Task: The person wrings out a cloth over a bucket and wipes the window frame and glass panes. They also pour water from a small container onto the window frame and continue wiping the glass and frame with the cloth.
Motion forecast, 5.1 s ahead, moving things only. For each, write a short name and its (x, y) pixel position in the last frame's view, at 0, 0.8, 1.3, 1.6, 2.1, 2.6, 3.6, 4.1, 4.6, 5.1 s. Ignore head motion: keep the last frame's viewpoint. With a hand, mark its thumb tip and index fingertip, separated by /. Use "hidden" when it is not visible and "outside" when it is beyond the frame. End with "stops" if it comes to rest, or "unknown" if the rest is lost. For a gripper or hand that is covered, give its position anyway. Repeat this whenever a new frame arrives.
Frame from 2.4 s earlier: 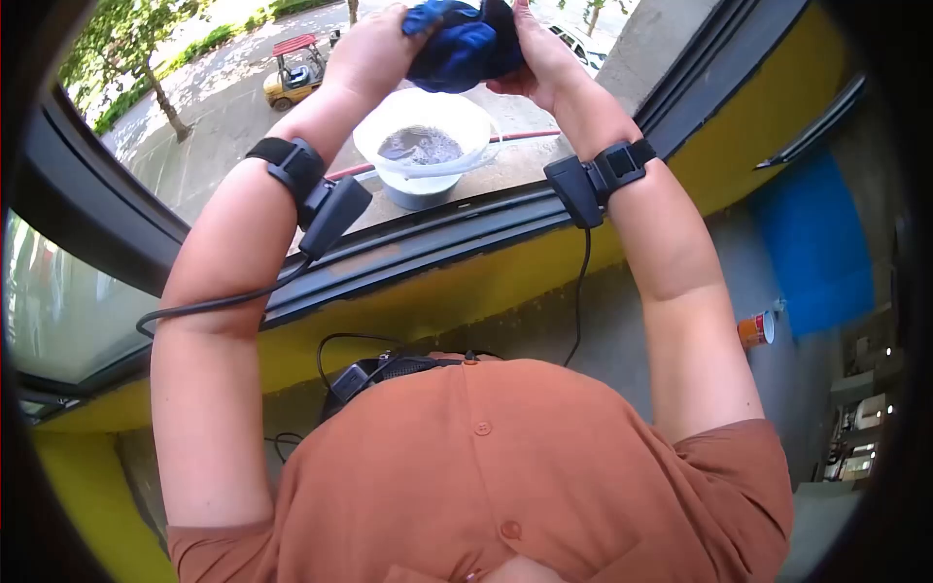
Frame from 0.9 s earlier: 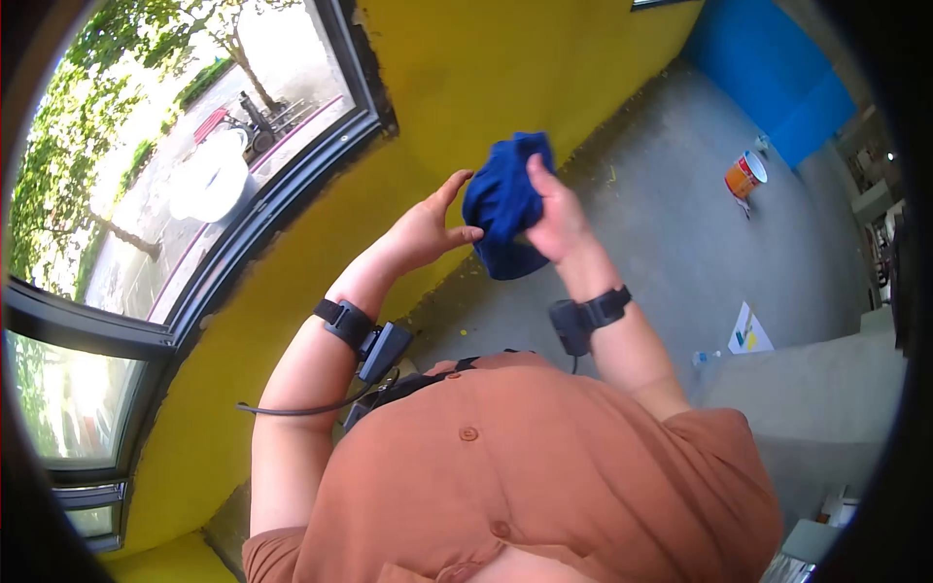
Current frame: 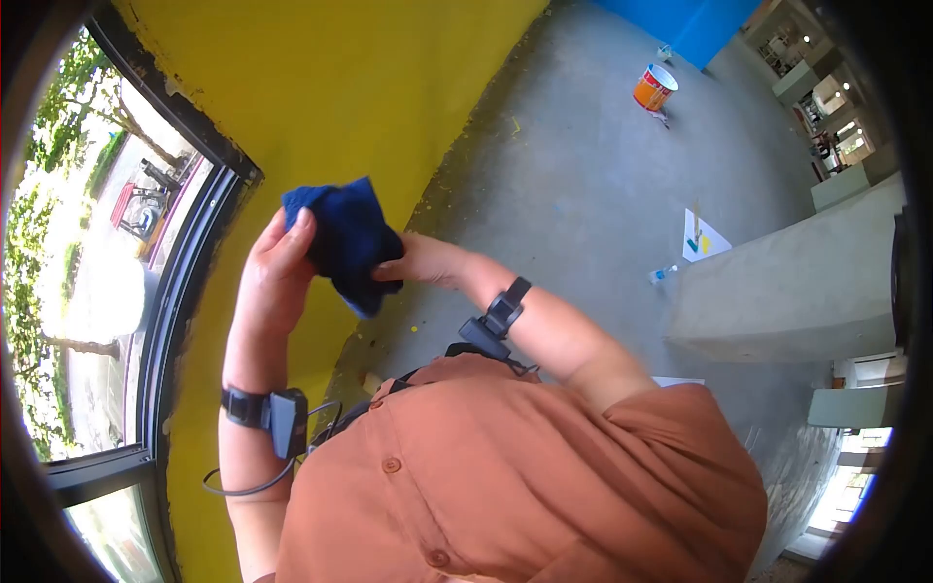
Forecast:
blue cloth: (347, 240) (316, 289) (356, 268) (380, 270) (363, 287) (336, 347) (220, 315) (208, 262) (155, 417) (211, 295)
left hand: (304, 210)/(327, 196) (232, 276)/(239, 280) (205, 298)/(211, 297) (234, 241)/(222, 218) (311, 307)/(303, 255) (244, 321)/(269, 292) (216, 435)/(208, 419) (196, 521)/(192, 513) (180, 506)/(176, 496) (193, 530)/(190, 523)
right hand: (371, 276)/(354, 236) (434, 293)/(396, 257) (435, 207)/(423, 208) (417, 248)/(395, 242) (315, 318)/(294, 273) (304, 387)/(302, 366) (239, 368)/(217, 353) (186, 259)/(182, 253) (153, 429)/(136, 423) (210, 313)/(195, 304)

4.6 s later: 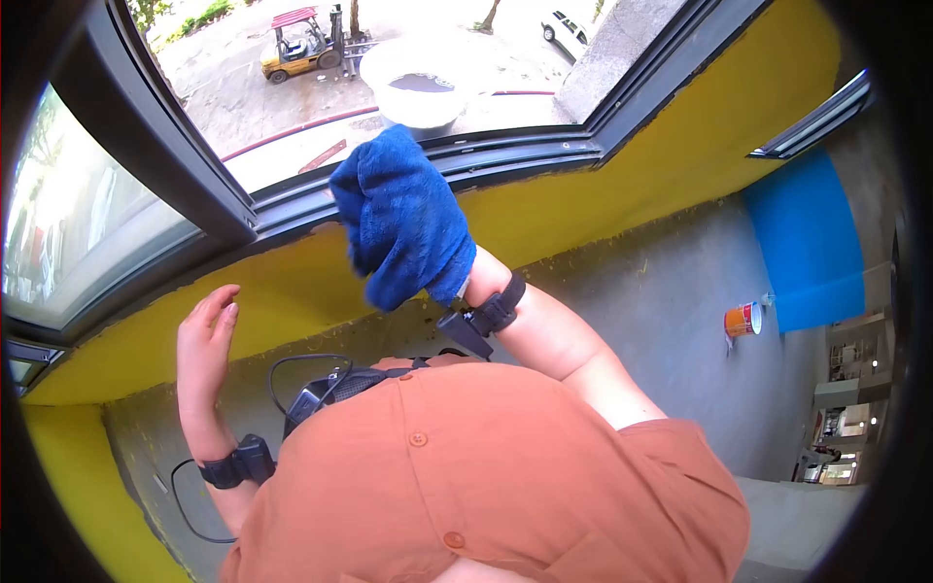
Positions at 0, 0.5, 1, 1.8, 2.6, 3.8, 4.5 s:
blue cloth: (401, 219) (560, 209) (433, 217) (562, 202) (657, 123) hidden outside
left hand: (230, 309)/(232, 292) (193, 338)/(193, 326) (225, 311)/(225, 299) (223, 308)/(209, 276) (259, 356)/(256, 340) (268, 287)/(270, 274) (292, 273)/(292, 261)
right hand: (363, 222)/(361, 194) (525, 211)/(531, 194) (404, 262)/(409, 225) (527, 219)/(530, 201) (648, 118)/(674, 87) unknown

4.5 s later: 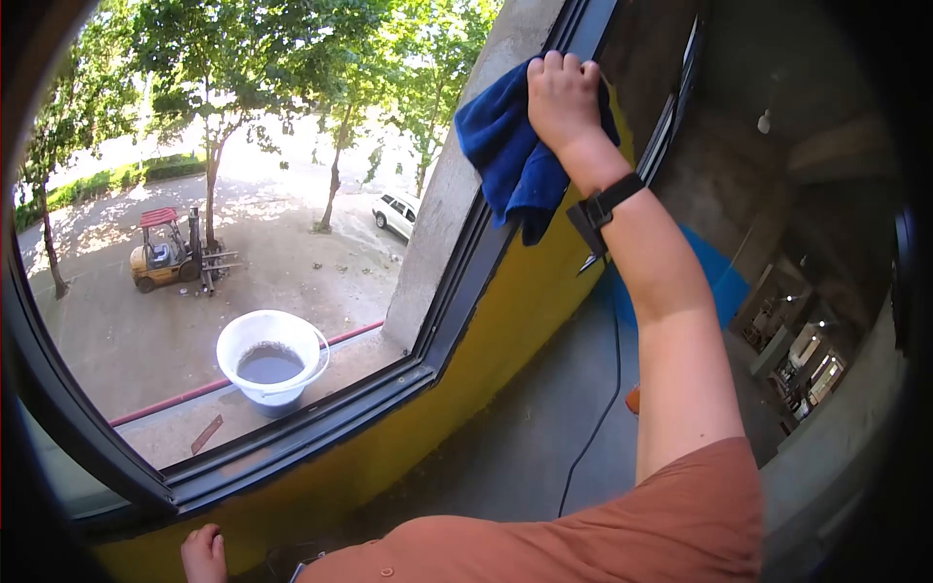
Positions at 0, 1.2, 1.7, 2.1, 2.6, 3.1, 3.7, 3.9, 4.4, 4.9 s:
blue cloth: (522, 143) (491, 215) (432, 370) (429, 388) (469, 302) (463, 308) (427, 389) (400, 416) (405, 471) (344, 552)
left hand: (216, 535)/(212, 524) (209, 575)/(204, 563) (217, 577)/(212, 567) outside/(215, 576) outside/(213, 576) (222, 581)/(215, 571) outside outside/(265, 570) (388, 523)/(330, 472) (338, 552)/(289, 526)
right hand: (540, 77)/(541, 75) (493, 152)/(493, 148) (416, 351)/(417, 349) (415, 369)/(417, 370) (482, 228)/(490, 227) (477, 253)/(476, 253) (413, 361)/(417, 359) (364, 411)/(371, 404) (379, 470)/(367, 463) (356, 426)/(348, 427)

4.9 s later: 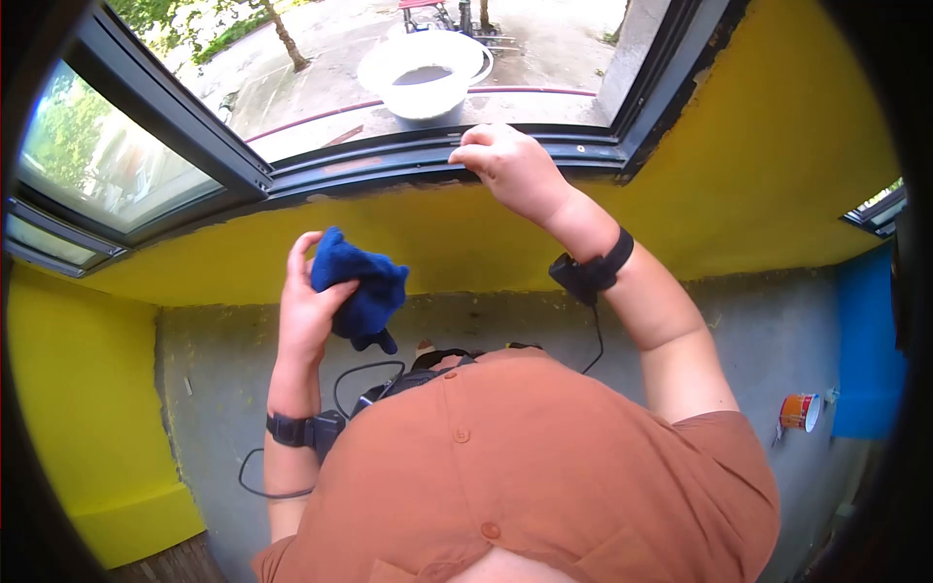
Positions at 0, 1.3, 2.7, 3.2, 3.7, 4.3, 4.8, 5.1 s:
blue cloth: (362, 289) (224, 295) (132, 77) (121, 68) (225, 194) (181, 129) (255, 190) (287, 205)
left hand: (353, 283)/(328, 234) (160, 246)/(148, 234) unknown
right hand: (471, 164)/(459, 160) (482, 152)/(490, 141) (536, 130)/(542, 136) (538, 129)/(543, 133) (536, 127)/(541, 132) (534, 127)/(540, 133) (532, 127)/(534, 125) (521, 109)/(521, 76)

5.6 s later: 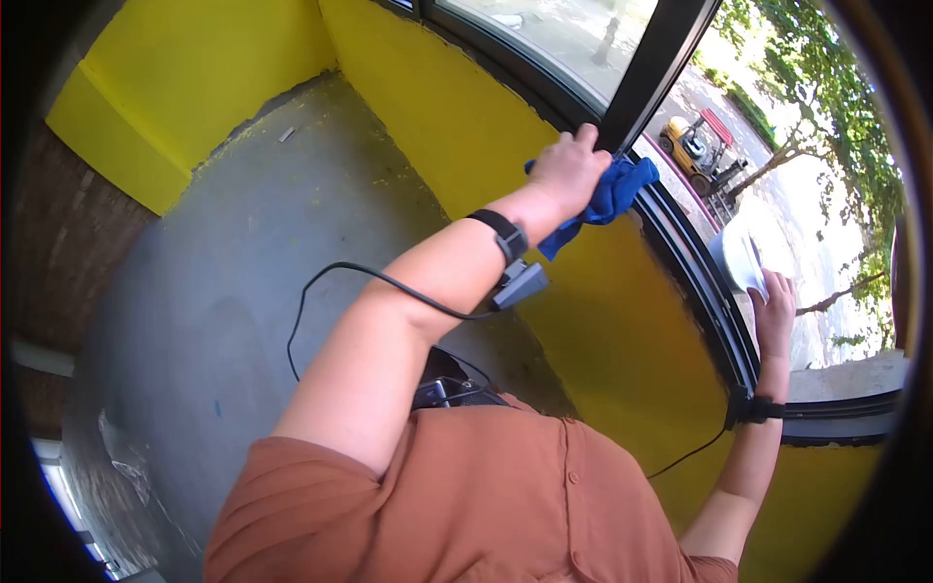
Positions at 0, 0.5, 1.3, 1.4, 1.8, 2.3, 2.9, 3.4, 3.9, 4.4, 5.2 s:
blue cloth: (605, 197) (472, 91) (537, 113) (537, 119) (465, 115) (364, 77) (372, 59) (436, 12) outside outside (530, 71)
small white plastic bucket: (748, 257) (746, 256) (709, 295) (677, 319) (549, 389) (690, 487) (762, 241) (723, 213) (721, 215) (724, 195) (728, 194)
left hand: (593, 165)/(599, 157) (483, 59)/(471, 31) (578, 55)/(584, 33) (570, 65)/(573, 43) (475, 57)/(478, 41) (359, 28)/(359, 13) (364, 19)/(368, 0) outside outside outside (535, 55)/(562, 31)
right hand: (755, 288)/(764, 268) (750, 269)/(759, 268) (710, 346)/(721, 333) (677, 377)/(687, 360) (559, 410)/(563, 407) (705, 508)/(706, 511) (770, 240)/(779, 232) (726, 210)/(737, 206) (711, 217)/(742, 218) (724, 220)/(732, 209) (709, 220)/(737, 201)

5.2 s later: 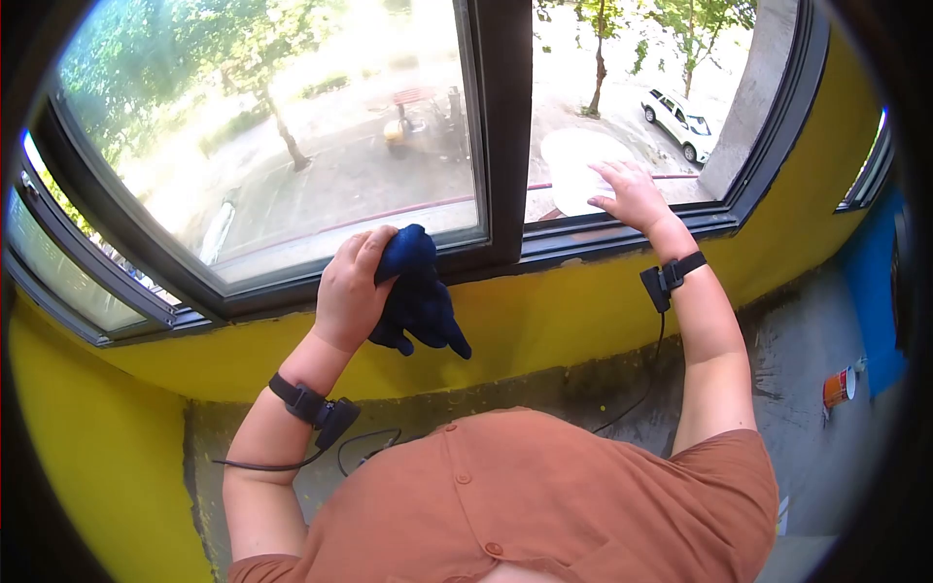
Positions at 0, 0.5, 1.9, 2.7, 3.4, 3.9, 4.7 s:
blue cloth: (415, 291) (445, 256) (237, 266) hidden (271, 287) (253, 362) (385, 209)
left hand: (393, 271)/(395, 229) (441, 210)/(420, 184) (194, 351)/(188, 338) (180, 390)/(179, 381) (196, 404)/(197, 398) (225, 346)/(228, 305) (239, 401)/(240, 388)
right hand: (594, 202)/(592, 166) (449, 329)/(457, 213) (266, 245)/(230, 257) unknown

